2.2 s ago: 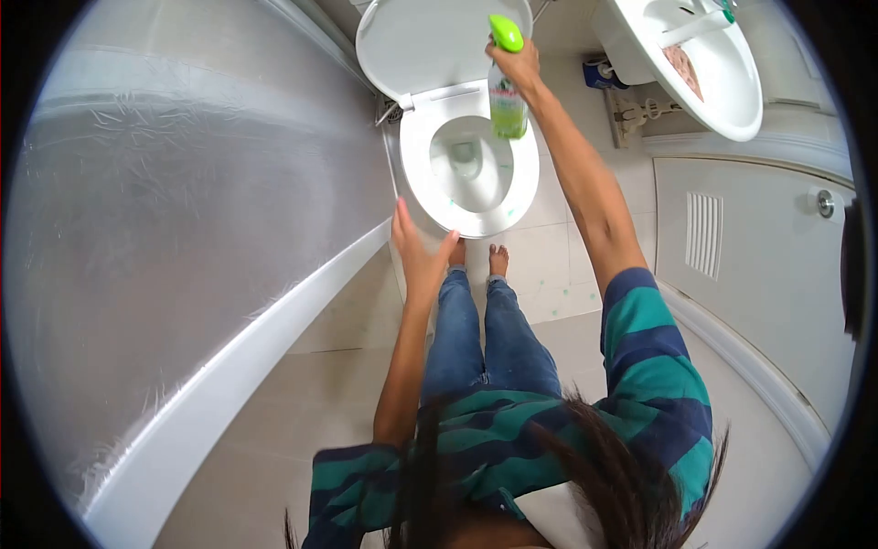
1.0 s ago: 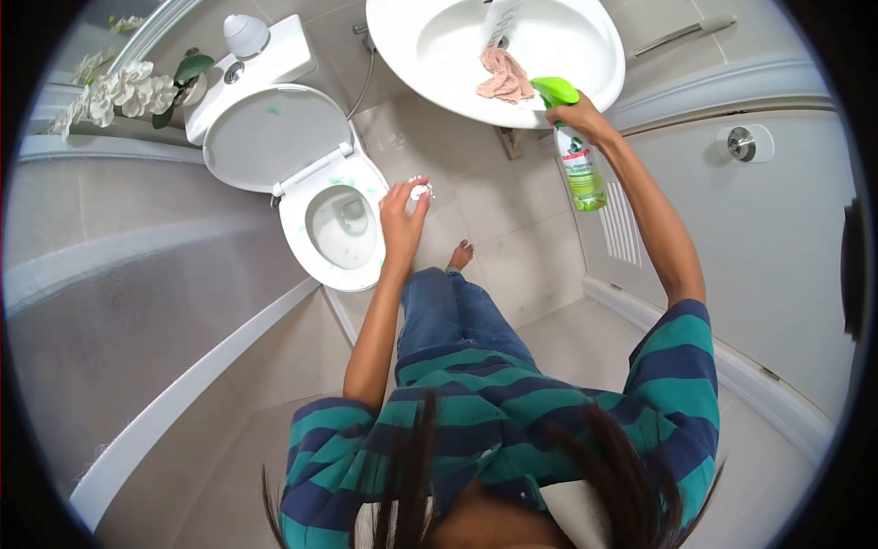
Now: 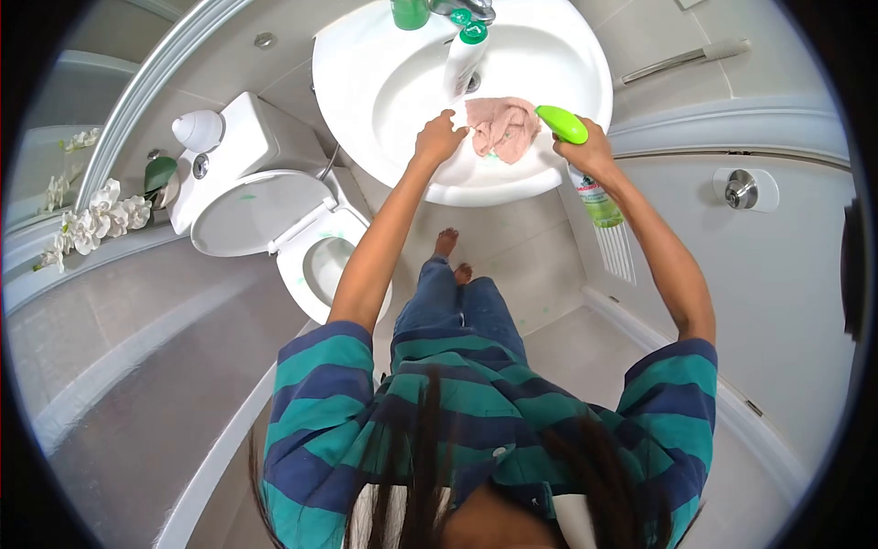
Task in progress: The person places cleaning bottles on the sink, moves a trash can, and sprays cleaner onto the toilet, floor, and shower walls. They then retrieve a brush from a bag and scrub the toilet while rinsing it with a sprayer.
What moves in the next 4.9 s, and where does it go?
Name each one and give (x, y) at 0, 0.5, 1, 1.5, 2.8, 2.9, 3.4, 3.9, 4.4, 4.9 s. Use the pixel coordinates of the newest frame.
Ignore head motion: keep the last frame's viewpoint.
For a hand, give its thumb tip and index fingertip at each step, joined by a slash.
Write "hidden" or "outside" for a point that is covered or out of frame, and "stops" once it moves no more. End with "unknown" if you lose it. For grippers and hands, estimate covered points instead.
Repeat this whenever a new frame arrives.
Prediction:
pink cloth: (503, 128) (501, 127) (501, 127) (501, 127) (524, 119) (518, 116) (513, 123) (507, 127) (514, 122) (518, 114)
left hand: (464, 130)/(451, 117) (448, 124)/(442, 109) (456, 128)/(453, 109) (454, 129)/(449, 110) (522, 113)/(535, 109) (529, 116)/(537, 108) (511, 141)/(503, 127) (476, 145)/(456, 136) (505, 113)/(513, 113) (535, 125)/(531, 117)

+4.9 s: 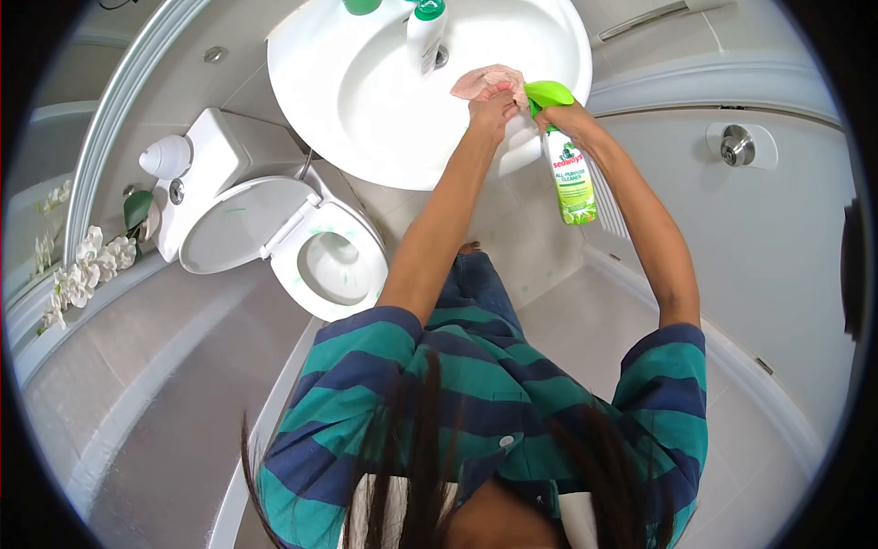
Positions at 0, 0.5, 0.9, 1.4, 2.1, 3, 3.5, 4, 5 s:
green spray cleaner bottle: (567, 159) (567, 167) (575, 170) (531, 163) (487, 199) (614, 242) (712, 244) (718, 236) (649, 89)
white door with vent and silver knob: (741, 233) (741, 233) (741, 233) (741, 233) (727, 245) (602, 417) (602, 417) (602, 417) hidden
left hand: (510, 93)/(505, 85) (520, 92)/(513, 84) (501, 141)/(507, 93) (548, 210)/(546, 166) (503, 249)/(495, 193) (602, 263)/(617, 229) (679, 243)/(700, 225) (652, 151)/(645, 136) (675, 149)/(667, 150)
right hand: (539, 125)/(530, 110) (548, 140)/(540, 121) (559, 147)/(562, 119) (729, 164)/(721, 160) (682, 268)/(668, 249) (535, 373)/(532, 368) (710, 251)/(714, 246) (716, 240)/(721, 240) (652, 95)/(651, 87)

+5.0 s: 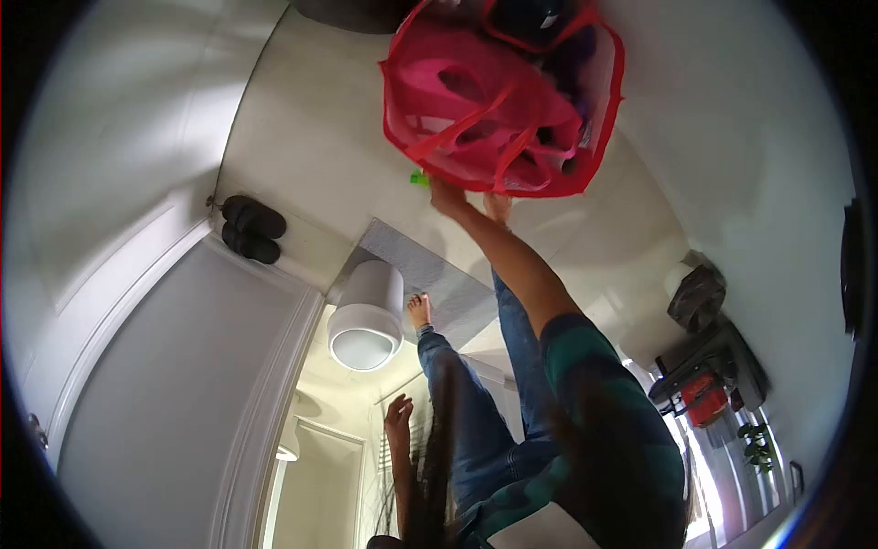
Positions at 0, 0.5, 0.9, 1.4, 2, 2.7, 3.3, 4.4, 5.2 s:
green spray cleaner bottle: (421, 178) hidden hidden hidden hidden hidden hidden outside hidden
grey-blue scrub brush: hidden hidden hidden hidden hidden hidden (547, 71) (360, 545) (296, 521)
left hand: (410, 405)/(405, 396) (431, 370)/(422, 363) (442, 369)/(436, 363) (446, 365)/(437, 364) (460, 365)/(454, 365) (455, 369)/(449, 370) (460, 389)/(453, 385) outside/(368, 543) (333, 539)/(328, 534)
right hand: (434, 187)/(427, 167) (531, 82)/(532, 77) (530, 77)/(530, 68) (539, 91)/(534, 82) (538, 110)/(539, 102) (541, 105)/(544, 100) (552, 84)/(564, 80) outside/(353, 530) (292, 525)/(292, 516)

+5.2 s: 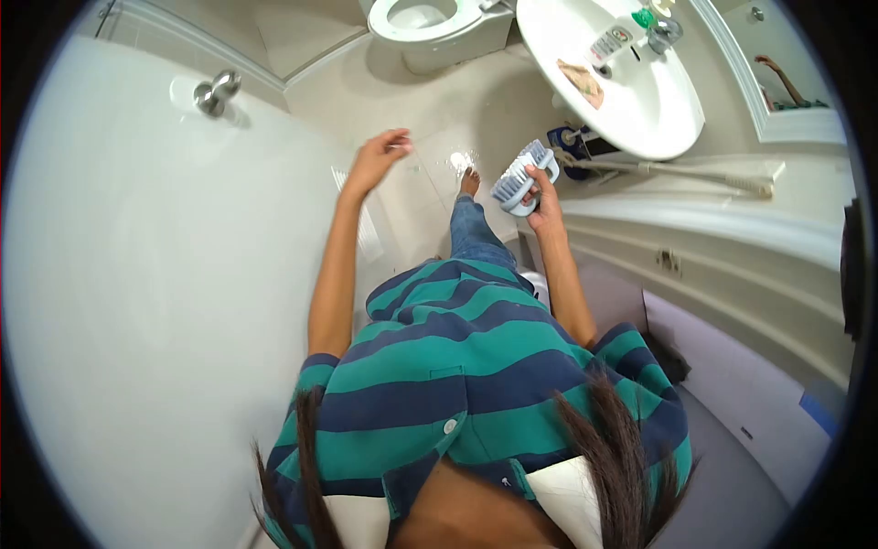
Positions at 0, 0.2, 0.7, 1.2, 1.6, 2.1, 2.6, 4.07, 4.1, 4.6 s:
white door with vent and silver knob: (178, 254) (172, 247) (125, 240) (177, 177) (268, 102) (463, 23) (489, 246) (489, 384) stops
grey-blue scrub brush: (525, 178) (519, 101) outside outside outside (440, 15) outside (466, 70) (466, 70) (466, 47)
left hand: (406, 148)/(408, 134) (348, 95)/(337, 83) (304, 121)/(294, 126) (310, 98)/(310, 111) (294, 88)/(294, 100) outside outside (588, 10)/(581, 7) (589, 6)/(582, 4) outside
right hand: (530, 169)/(527, 172) (516, 91)/(520, 92) outside outside outside (439, 3)/(451, 23) (602, 172)/(629, 176) (465, 63)/(478, 77) (466, 64)/(479, 79) (462, 39)/(478, 54)

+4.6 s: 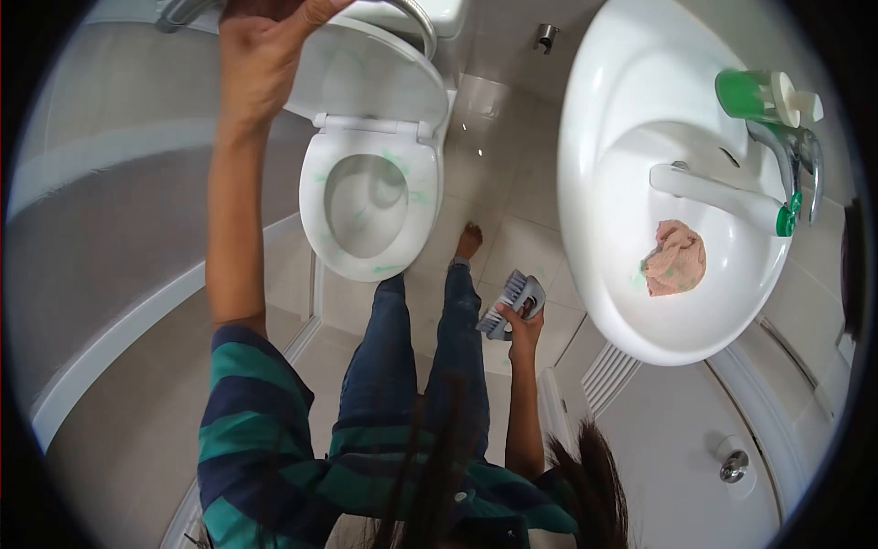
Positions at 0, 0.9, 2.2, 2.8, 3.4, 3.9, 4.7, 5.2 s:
grey-blue scrub brush: (512, 305) (274, 320) (330, 350) (391, 345) (458, 306) (441, 330) (429, 321) (392, 282)
chrome bidet sprayer: (185, 12) (258, 233) (394, 314) (399, 331) (436, 314) (439, 315) (420, 304) (349, 256)
left hand: outside (259, 269)/(283, 228) (412, 321)/(400, 311) (398, 335)/(403, 334) (443, 308)/(435, 313) (439, 264)/(439, 263) (417, 287)/(419, 298) (343, 253)/(354, 261)
right hand: (500, 305)/(526, 287) (277, 341)/(275, 288) (337, 370)/(350, 327) (402, 353)/(406, 337) (471, 298)/(475, 288) (436, 309)/(437, 305) (413, 304)/(417, 296) (373, 277)/(391, 280)

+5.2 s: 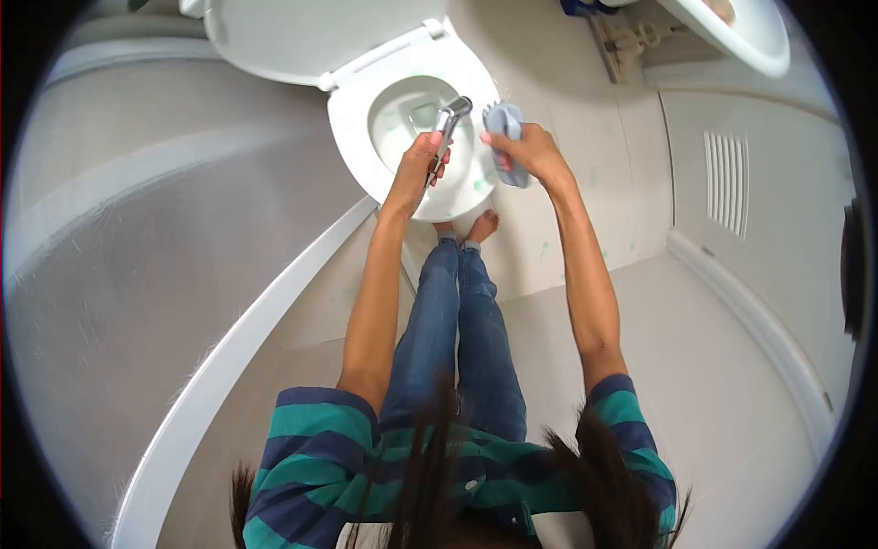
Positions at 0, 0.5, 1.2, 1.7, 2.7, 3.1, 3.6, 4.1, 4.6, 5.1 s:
grey-blue scrub brush: (506, 143) (287, 16) (353, 15) (413, 43) (346, 158) (354, 185) (442, 202) (436, 51) (452, 90) (401, 217)
chrome bidet sprayer: (444, 132) (247, 75) (233, 143) (315, 192) (352, 222) (352, 235) (353, 236) (401, 166) (349, 151) (331, 205)
left hand: (436, 131)/(451, 146) (231, 74)/(268, 65) (221, 148)/(251, 129) (311, 197)/(330, 185) (345, 235)/(368, 236) (344, 245)/(366, 247) (343, 245)/(365, 247) (394, 170)/(412, 186) (341, 160)/(365, 168) (322, 218)/(346, 219)
right hand: (484, 144)/(503, 147) (293, 10)/outside (356, 28)/(340, 26) (413, 53)/(407, 28) (351, 170)/(340, 145) (360, 202)/(352, 173) (444, 208)/(436, 178) (454, 96)/(453, 67) (450, 100)/(420, 102) (414, 218)/(391, 212)

